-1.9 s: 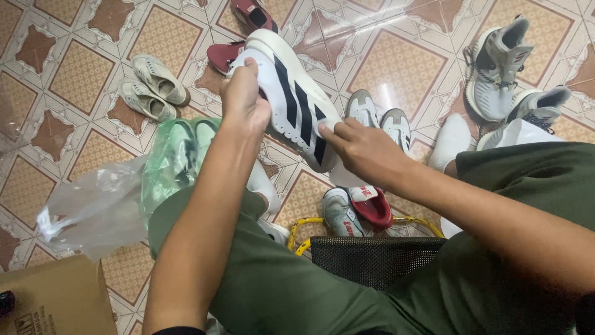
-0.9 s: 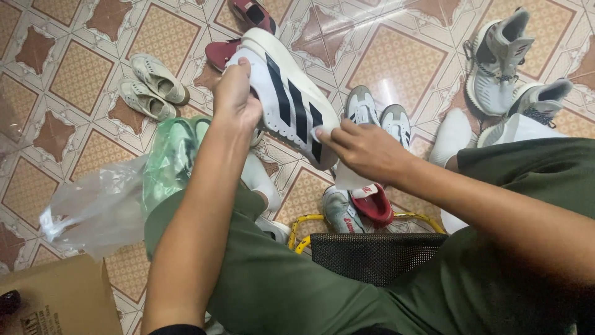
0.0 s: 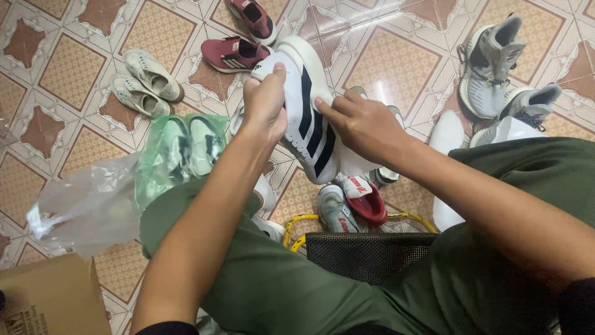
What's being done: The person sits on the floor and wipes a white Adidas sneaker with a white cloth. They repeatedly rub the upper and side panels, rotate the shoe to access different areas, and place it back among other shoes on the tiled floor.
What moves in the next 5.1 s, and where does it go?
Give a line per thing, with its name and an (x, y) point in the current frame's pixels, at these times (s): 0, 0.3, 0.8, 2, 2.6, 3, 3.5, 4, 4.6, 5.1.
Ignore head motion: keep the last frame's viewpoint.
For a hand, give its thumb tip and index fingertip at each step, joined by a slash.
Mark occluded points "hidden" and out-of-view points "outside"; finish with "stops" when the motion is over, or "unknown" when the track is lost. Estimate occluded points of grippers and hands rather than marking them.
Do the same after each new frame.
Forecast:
white Adidas sneaker with black stripes: (302, 110) (297, 110) (298, 103) (314, 124) (314, 114) (311, 123) (313, 128) (305, 144) (300, 152) (295, 141)
white cloth: (353, 158) (345, 174) (349, 188) (358, 156) (373, 145) (353, 170) (361, 139) (377, 119) (373, 146) (349, 138)
left hand: (282, 58)/(264, 73) (273, 57)/(255, 72) (269, 61)/(263, 66) (292, 69)/(279, 80) (292, 58)/(274, 76) (300, 62)/(280, 79) (313, 73)/(291, 83) (324, 102)/(322, 103) (321, 118)/(319, 110) (309, 97)/(298, 96)
right hand: (335, 113)/(321, 106) (329, 139)/(314, 133) (328, 164)/(307, 149) (340, 101)/(325, 94) (322, 148)/(304, 145) (326, 140)/(311, 134) (357, 96)/(334, 89) (369, 61)/(365, 58) (348, 107)/(343, 106) (344, 112)/(336, 111)

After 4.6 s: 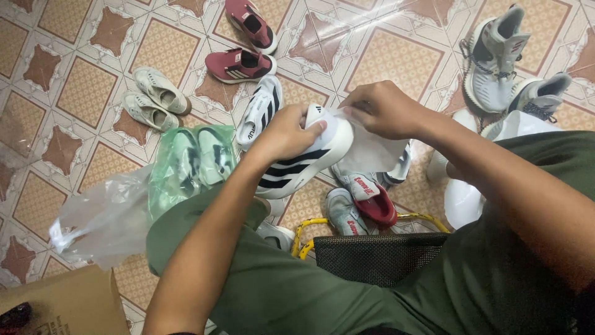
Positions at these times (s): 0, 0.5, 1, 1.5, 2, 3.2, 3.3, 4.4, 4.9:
white Adidas sneaker with black stripes: (302, 158) (297, 148) (299, 142) (302, 134) (292, 113) (357, 27) (351, 29) (291, 129) (307, 110)
white cloth: (374, 149) (349, 143) (339, 148) (341, 175) (360, 217) (331, 217) (336, 207) (461, 163) (435, 117)
left hand: (320, 124)/(318, 116) (308, 104)/(297, 103) (302, 92)/(290, 94) (285, 85)/(282, 92) (265, 70)/(264, 80) (340, 19)/(350, 26) (334, 15)/(344, 23) (311, 155)/(305, 151) (316, 164)/(315, 148)
right hand: (346, 112)/(341, 111) (342, 117)/(335, 117) (340, 130)/(328, 128) (343, 152)/(328, 152) (342, 199)/(333, 202) (306, 201)/(283, 207) (309, 188)/(290, 196) (434, 129)/(432, 132) (428, 102)/(413, 94)

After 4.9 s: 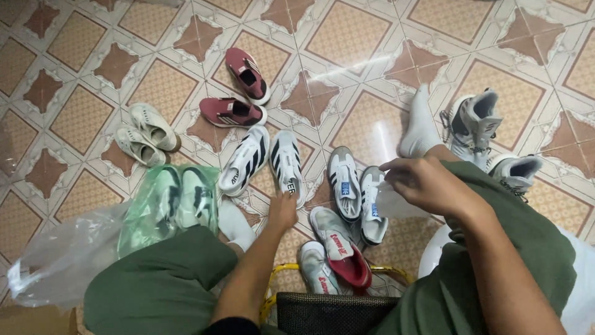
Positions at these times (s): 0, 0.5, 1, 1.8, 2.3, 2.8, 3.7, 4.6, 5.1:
white Adidas sneaker with black stripes: (245, 161) (245, 161) (245, 161) (245, 161) (247, 166) (246, 180) (257, 221) (251, 219) (259, 208)
white cloth: (398, 201) (389, 209) (369, 229) (361, 213) (357, 205) (352, 225) (346, 220) (333, 212) (328, 206)
left hand: (295, 214)/(295, 198) (320, 252)/(315, 252) (297, 209)/(297, 211) (263, 185)/(251, 181) (243, 188)/(239, 183) (226, 166)/(197, 188) (244, 208)/(240, 220) (247, 213)/(244, 218) (252, 206)/(251, 206)
right hand: (392, 186)/(380, 174) (382, 191)/(367, 177) (361, 214)/(347, 209) (346, 224)/(341, 227) (362, 189)/(364, 183) (322, 175)/(328, 179) (318, 160)/(316, 163) (305, 171)/(305, 167) (312, 160)/(311, 155)

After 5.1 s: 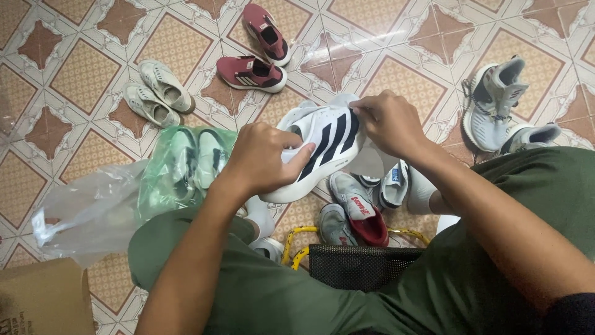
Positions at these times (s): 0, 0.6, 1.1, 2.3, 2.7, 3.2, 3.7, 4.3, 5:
white Adidas sneaker with black stripes: (314, 151) (317, 141) (320, 132) (309, 126) (308, 129) (299, 127) (312, 133) (314, 144) (308, 146)
white cloth: (370, 158) (370, 151) (367, 144) (350, 160) (357, 150) (340, 167) (327, 184) (353, 165) (345, 194)
left hand: (308, 148)/(302, 151) (311, 148)/(295, 160) (315, 146)/(297, 162) (301, 133)/(296, 139) (294, 134)/(289, 144) (275, 134)/(270, 148) (287, 137)/(283, 151) (296, 149)/(289, 160) (290, 149)/(284, 160)
right hand: (358, 110)/(354, 107) (361, 107)/(349, 102) (363, 102)/(349, 95) (354, 122)/(338, 117) (360, 111)/(344, 105) (351, 130)/(335, 130) (333, 170)/(312, 168) (353, 123)/(336, 118) (338, 162)/(319, 161)

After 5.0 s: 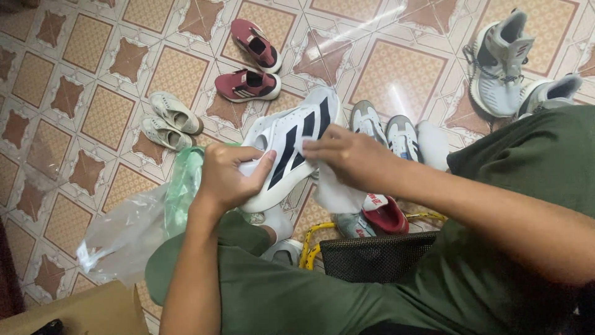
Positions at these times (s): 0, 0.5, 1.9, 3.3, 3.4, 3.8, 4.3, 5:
white Adidas sneaker with black stripes: (290, 149) (307, 143) (284, 165) (293, 169) (292, 168) (288, 174) (282, 180) (290, 186)
white cloth: (337, 189) (324, 212) (382, 147) (376, 186) (374, 177) (362, 200) (353, 211) (406, 225)
left hand: (273, 155)/(270, 166) (286, 146)/(286, 157) (243, 176)/(237, 199) (263, 183)/(261, 198) (261, 182)/(258, 198) (250, 183)/(250, 196) (239, 190)/(238, 202) (253, 194)/(249, 206)
right hand: (325, 158)/(307, 160) (312, 180)/(294, 183) (379, 101)/(362, 94) (350, 146)/(333, 144) (348, 136)/(334, 134) (338, 169)/(327, 160) (359, 190)/(322, 198) (371, 190)/(334, 170)

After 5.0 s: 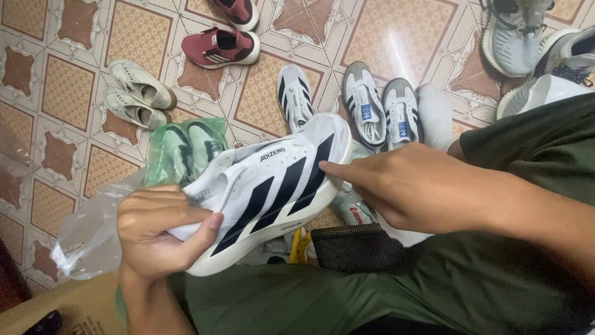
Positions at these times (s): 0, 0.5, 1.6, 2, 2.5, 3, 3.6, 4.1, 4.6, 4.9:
white Adidas sneaker with black stripes: (268, 193) (265, 192) (269, 200) (271, 200) (270, 201) (256, 174) (248, 133) (262, 84) (311, 58) (319, 71)
white cloth: (405, 233) (400, 251) (411, 234) (400, 230) (401, 228) (407, 174) (414, 152) (430, 144) (401, 141) (398, 136)
left hand: (222, 209)/(220, 222) (216, 210)/(211, 224) (216, 217)/(212, 229) (219, 217)/(214, 228) (220, 218)/(214, 230) (238, 174)/(237, 184) (272, 159)/(259, 145) (287, 119)/(281, 112) (334, 92)/(328, 87) (341, 103)/(331, 90)
right hand: (365, 190)/(322, 166) (357, 214)/(315, 188) (371, 197)/(328, 183) (370, 185)/(322, 172) (381, 183)/(325, 175) (385, 111)/(345, 93) (381, 84)/(347, 73) (402, 90)/(371, 73) (390, 99)/(357, 82) (392, 100)/(360, 84)

